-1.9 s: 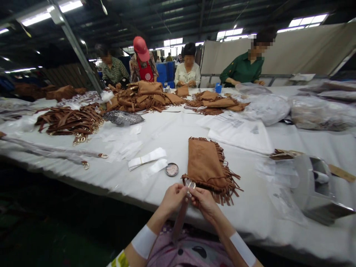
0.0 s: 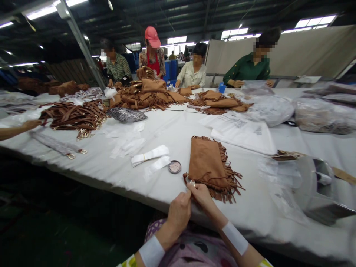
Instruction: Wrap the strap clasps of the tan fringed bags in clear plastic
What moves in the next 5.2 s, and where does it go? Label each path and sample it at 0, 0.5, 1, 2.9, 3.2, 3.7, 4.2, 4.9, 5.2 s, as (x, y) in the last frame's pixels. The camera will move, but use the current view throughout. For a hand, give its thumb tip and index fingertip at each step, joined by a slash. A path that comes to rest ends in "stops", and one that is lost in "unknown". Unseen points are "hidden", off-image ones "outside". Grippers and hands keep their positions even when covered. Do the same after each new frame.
plastic-sleeved strap with metal clasp: (189, 191) (177, 207) (184, 213) (184, 197) (186, 194) (187, 194) (187, 193) (186, 195) (187, 198)
piece of clear tape: hidden hidden hidden (334, 234) (220, 201) (189, 193) (187, 193) (186, 193) hidden
left hand: (188, 198)/(192, 190) (170, 196)/(173, 206) (192, 191)/(192, 197) (189, 196)/(189, 202) (188, 193)/(189, 197) (189, 194)/(192, 198) (188, 193)/(189, 201) (186, 196)/(187, 192) (187, 193)/(188, 196)
right hand: (186, 182)/(192, 193) (189, 180)/(192, 190) (190, 181)/(193, 191) (339, 228)/(330, 233) (223, 202)/(221, 209) (188, 192)/(192, 202) (188, 192)/(193, 203) (188, 191)/(193, 200) (189, 192)/(192, 200)

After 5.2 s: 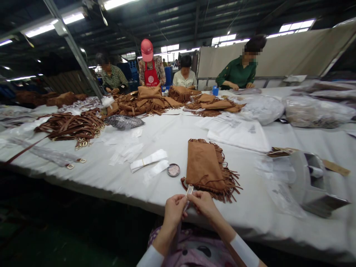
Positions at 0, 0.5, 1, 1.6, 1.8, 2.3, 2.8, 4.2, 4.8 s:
plastic-sleeved strap with metal clasp: (186, 200) (184, 207) (188, 197) (197, 211) (205, 210) (210, 210) hidden hidden hidden
left hand: (187, 195)/(188, 198) (188, 193)/(189, 199) (190, 194)/(185, 191) (195, 191)/(183, 179) (199, 184)/(196, 178) (197, 188)/(198, 193) (184, 185)/(185, 193) (163, 163)/(162, 165) (152, 155)/(151, 152)
right hand: (188, 194)/(192, 202) (190, 196)/(188, 199) (190, 191)/(188, 192) (195, 183)/(190, 183) (199, 186)/(200, 194) (212, 188)/(212, 193) (193, 189)/(196, 203) (194, 193)/(196, 201) (195, 193)/(198, 203)

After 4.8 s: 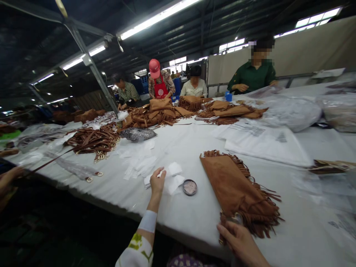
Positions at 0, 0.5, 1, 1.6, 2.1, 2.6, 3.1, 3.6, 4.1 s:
tan fringed bag: (235, 188) (235, 187) (236, 188) (235, 188) (236, 188) (236, 189) (242, 196) stops
small clear plastic sheet: hidden hidden hidden hidden (159, 175) (185, 198) (224, 234) (221, 236) (221, 254)
left hand: (165, 171)/(164, 168) (170, 178)/(172, 178) (195, 192)/(197, 191) (154, 167)/(153, 172) (160, 168)/(159, 169) (188, 195)/(186, 199) (226, 231)/(224, 234) (222, 240)/(216, 242) (224, 258)/(218, 257)

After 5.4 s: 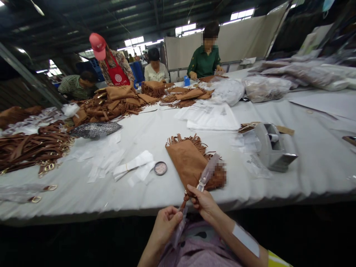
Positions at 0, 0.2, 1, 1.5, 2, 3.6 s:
small clear plastic sheet: (180, 226) (182, 222) (186, 208) (184, 203) (182, 202) (187, 200)
left hand: (184, 211)/(180, 218) (185, 206)/(183, 212) (186, 195)/(186, 198) (179, 194)/(182, 201) (178, 195)/(182, 199) (188, 198)/(189, 209)
right hand: (187, 184)/(190, 190) (188, 186)/(192, 191) (188, 188)/(191, 195) (187, 198)/(186, 208) (184, 198)/(188, 201) (187, 196)/(191, 204)

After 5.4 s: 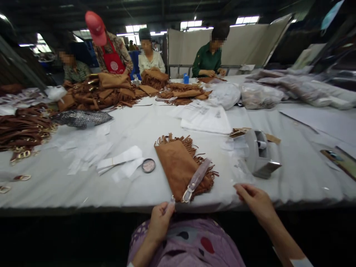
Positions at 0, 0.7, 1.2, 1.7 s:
piece of clear tape: (235, 185) (171, 201) (168, 201) (171, 200)
left hand: (175, 202)/(172, 214) (171, 208)/(172, 213) (168, 205)/(169, 199) (168, 202)/(170, 198)
right hand: (237, 186)/(235, 188) (173, 198)/(175, 209) (171, 195)/(175, 206) (173, 199)/(174, 203)

